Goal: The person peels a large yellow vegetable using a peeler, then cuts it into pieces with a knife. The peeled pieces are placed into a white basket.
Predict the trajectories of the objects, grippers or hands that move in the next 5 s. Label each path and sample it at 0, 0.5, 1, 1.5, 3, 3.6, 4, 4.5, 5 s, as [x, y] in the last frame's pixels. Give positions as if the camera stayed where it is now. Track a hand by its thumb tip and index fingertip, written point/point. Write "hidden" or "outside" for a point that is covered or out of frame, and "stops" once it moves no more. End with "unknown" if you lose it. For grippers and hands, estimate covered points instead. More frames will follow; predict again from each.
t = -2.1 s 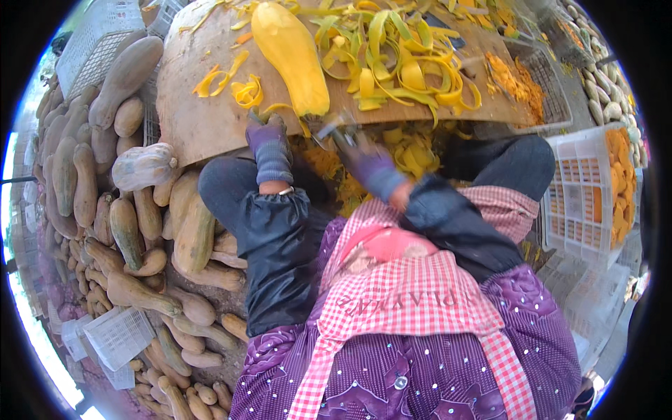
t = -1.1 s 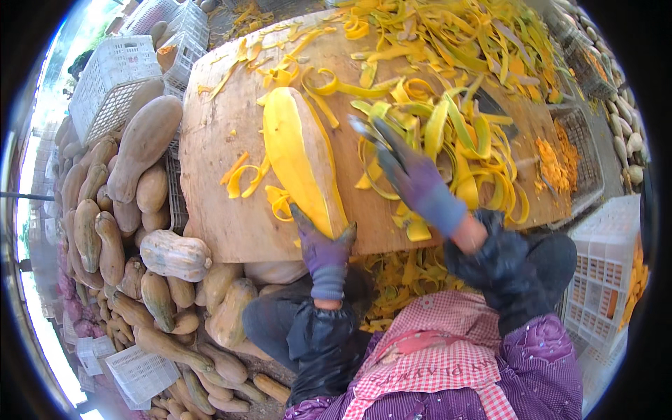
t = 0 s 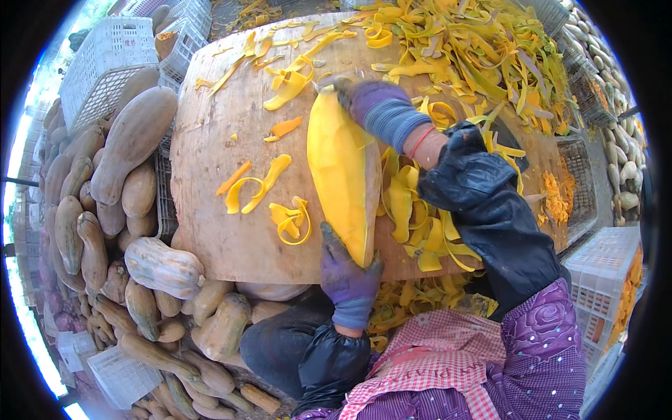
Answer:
large peeled yellow squash: [344, 173] [327, 170] [327, 172] [331, 170] [330, 176] [337, 174] [340, 172] [346, 170] [355, 158]
metal Y-shaped peeler: [333, 86] [328, 82] [325, 98] [338, 108] [361, 151] [356, 137] [392, 240] [394, 247] [391, 266]
left hand: [377, 255]/[323, 225] [368, 253]/[312, 227] [369, 254]/[314, 228] [373, 246]/[315, 222] [371, 260]/[313, 231] [382, 253]/[325, 226] [383, 255]/[330, 226] [382, 251]/[337, 224] [378, 249]/[351, 229]
right hand: [341, 109]/[332, 90] [344, 93]/[335, 82] [340, 116]/[329, 99] [348, 130]/[333, 107] [375, 177]/[372, 144] [360, 167]/[350, 141] [397, 258]/[393, 228] [401, 275]/[395, 249] [387, 279]/[390, 261]

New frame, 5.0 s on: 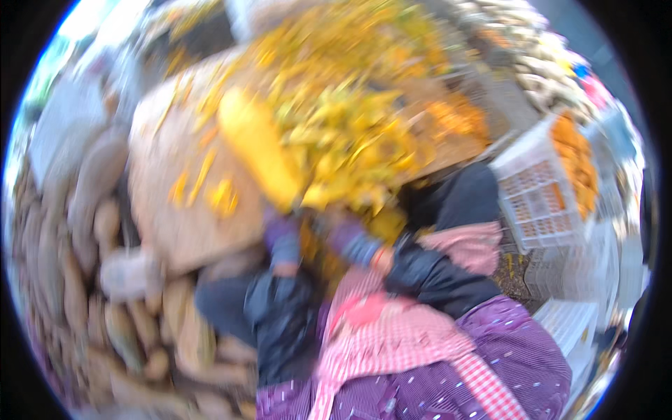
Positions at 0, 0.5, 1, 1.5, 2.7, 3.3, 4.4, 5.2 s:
large peeled yellow squash: [260, 145] [257, 148] [252, 150] [248, 166] [250, 163] [251, 156] [243, 171] [245, 168]
metal Y-shaped peeler: [313, 217] [310, 214] [295, 188] [222, 132] [335, 207] [302, 180] [304, 178] [223, 118]
left hand: [301, 210]/[276, 204] [284, 206]/[274, 195] [258, 181]/[275, 172] [248, 201]/[269, 178] [245, 189]/[267, 169] [253, 174]/[276, 159] [238, 201]/[262, 183] [246, 203]/[267, 188]
right hand: [313, 228]/[312, 215] [315, 226]/[313, 205] [305, 213]/[301, 191] [234, 140]/[230, 134] [340, 217]/[323, 201] [332, 205]/[311, 189] [323, 189]/[308, 167] [222, 125]/[219, 116]

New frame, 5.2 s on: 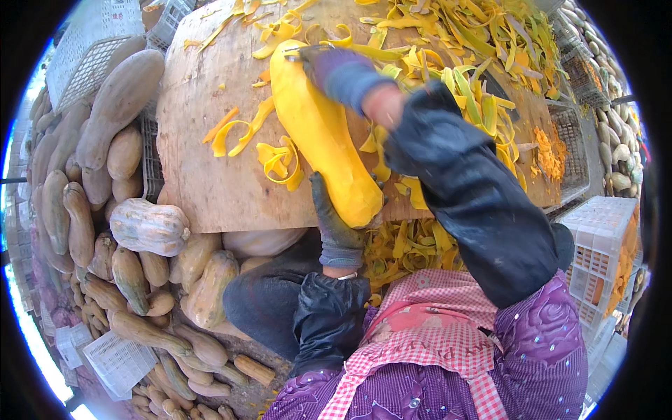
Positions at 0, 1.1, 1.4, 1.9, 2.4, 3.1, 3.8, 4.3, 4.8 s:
large peeled yellow squash: [320, 131] [328, 125] [346, 125] [364, 112] [369, 113] [373, 116] [371, 100] [347, 135] [320, 177]
metal Y-shaped peeler: [304, 55] [344, 84] [323, 41] [348, 28] [347, 37] [338, 51] [399, 143] [430, 219] [326, 78]
left hand: [313, 182]/[341, 163] [367, 184]/[359, 166] [384, 185]/[348, 162] [400, 193]/[344, 160] [405, 192]/[344, 155] [412, 189]/[349, 155] [414, 182]/[354, 153] [369, 179]/[364, 164] [314, 234]/[349, 204]
right hand: [301, 65]/[298, 49] [378, 107]/[367, 89] [337, 59]/[337, 51] [349, 34]/[350, 23] [369, 47]/[362, 33] [354, 73]/[348, 66] [422, 165]/[412, 141] [446, 242]/[443, 215] [348, 99]/[344, 85]

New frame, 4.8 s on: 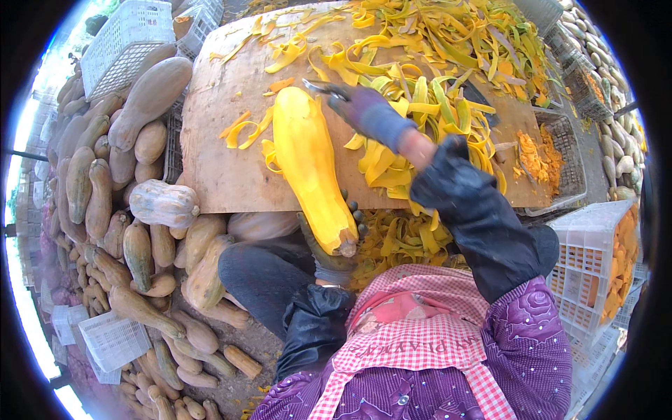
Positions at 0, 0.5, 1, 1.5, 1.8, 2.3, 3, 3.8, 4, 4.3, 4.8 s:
large peeled yellow squash: [310, 168] [307, 170] [316, 166] [313, 167] [314, 170] [311, 171] [327, 149] [330, 159] [324, 161] [301, 144] [327, 161]
metal Y-shaped peeler: [317, 88] [328, 163] [344, 183] [377, 268] [367, 230] [400, 233] [512, 148] [450, 89] [454, 113] [373, 143] [428, 126]
bunch of curly yellow-green peels: [430, 121] [430, 121] [430, 121] [430, 121] [430, 121] [430, 121] [430, 121] [398, 104] [402, 108] [400, 103] [408, 30]
left hand: [301, 216]/[334, 194] [299, 220]/[328, 198] [311, 210]/[333, 189] [306, 205]/[340, 184] [315, 200]/[345, 180] [297, 201]/[335, 176] [317, 188]/[344, 176] [370, 181]/[371, 141] [357, 176]/[352, 133] [324, 156]/[306, 111] [369, 178]/[369, 130]
right hand: [333, 104]/[333, 95] [354, 180]/[343, 162] [382, 208]/[365, 186] [398, 284]/[379, 266] [384, 250]/[369, 222] [399, 257]/[394, 227] [511, 164]/[517, 154] [429, 100]/[449, 93] [444, 147]/[449, 117] [399, 160]/[373, 153] [447, 43]/[445, 21]

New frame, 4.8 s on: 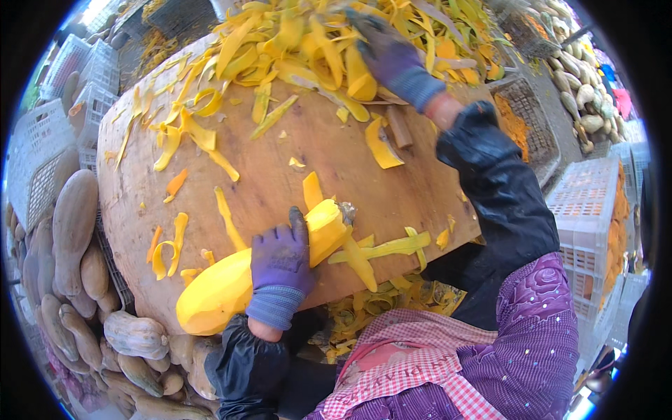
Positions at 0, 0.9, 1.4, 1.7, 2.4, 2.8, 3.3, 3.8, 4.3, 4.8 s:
large peeled yellow squash: [257, 270] [271, 253] [271, 258] [273, 259] [268, 241] [260, 236] [265, 241] [271, 254] [243, 197] [195, 246]
metal Y-shaped peeler: [363, 179] [457, 109] stops
dark cleaver with wooden handle: [391, 103] [438, 159] [388, 237] [377, 222] [379, 174] [357, 225] [347, 156] [370, 161] [256, 279] [245, 99]
bunch of curly yellow-green peels: [299, 50] [322, 90] stops
left hand: [310, 265]/[291, 210] [334, 243]/[320, 203] [335, 244]/[325, 208] [337, 245]/[329, 209] [330, 238]/[309, 196] [319, 230]/[310, 194] [330, 238]/[312, 204] [338, 241]/[318, 208] [234, 256]/[212, 211] [233, 241]/[162, 207]
right hand: [361, 45]/[351, 15] [444, 216]/[435, 194] [405, 289]/[409, 259] [396, 274]/[402, 250] [414, 233]/[412, 198] [415, 261]/[399, 244] [372, 210]/[367, 183] [390, 208]/[387, 176] [365, 285]/[321, 301] [356, 192]/[332, 158]

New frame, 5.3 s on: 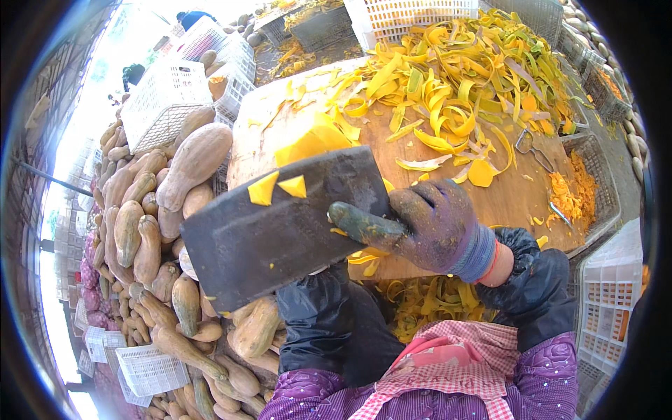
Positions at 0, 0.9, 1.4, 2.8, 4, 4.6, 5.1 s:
large peeled yellow squash: [315, 145] [354, 223] [318, 177] [371, 197] [403, 219] [412, 208] [416, 198]
dark cleaver with wooden handle: [289, 226] [334, 162] [305, 272] [338, 199] [481, 184] [474, 212] [458, 167]
left hand: [313, 210]/[292, 174] [331, 237]/[334, 162] [326, 216]/[343, 172] [371, 173]/[348, 146] [395, 234]/[373, 191] [424, 228]/[417, 175] [426, 218]/[411, 164]
right hand: [388, 227]/[341, 220] [411, 194]/[389, 165] [411, 256]/[391, 228] [441, 200]/[403, 175] [488, 227]/[483, 218] [483, 255]/[487, 234] [474, 194]/[474, 203]

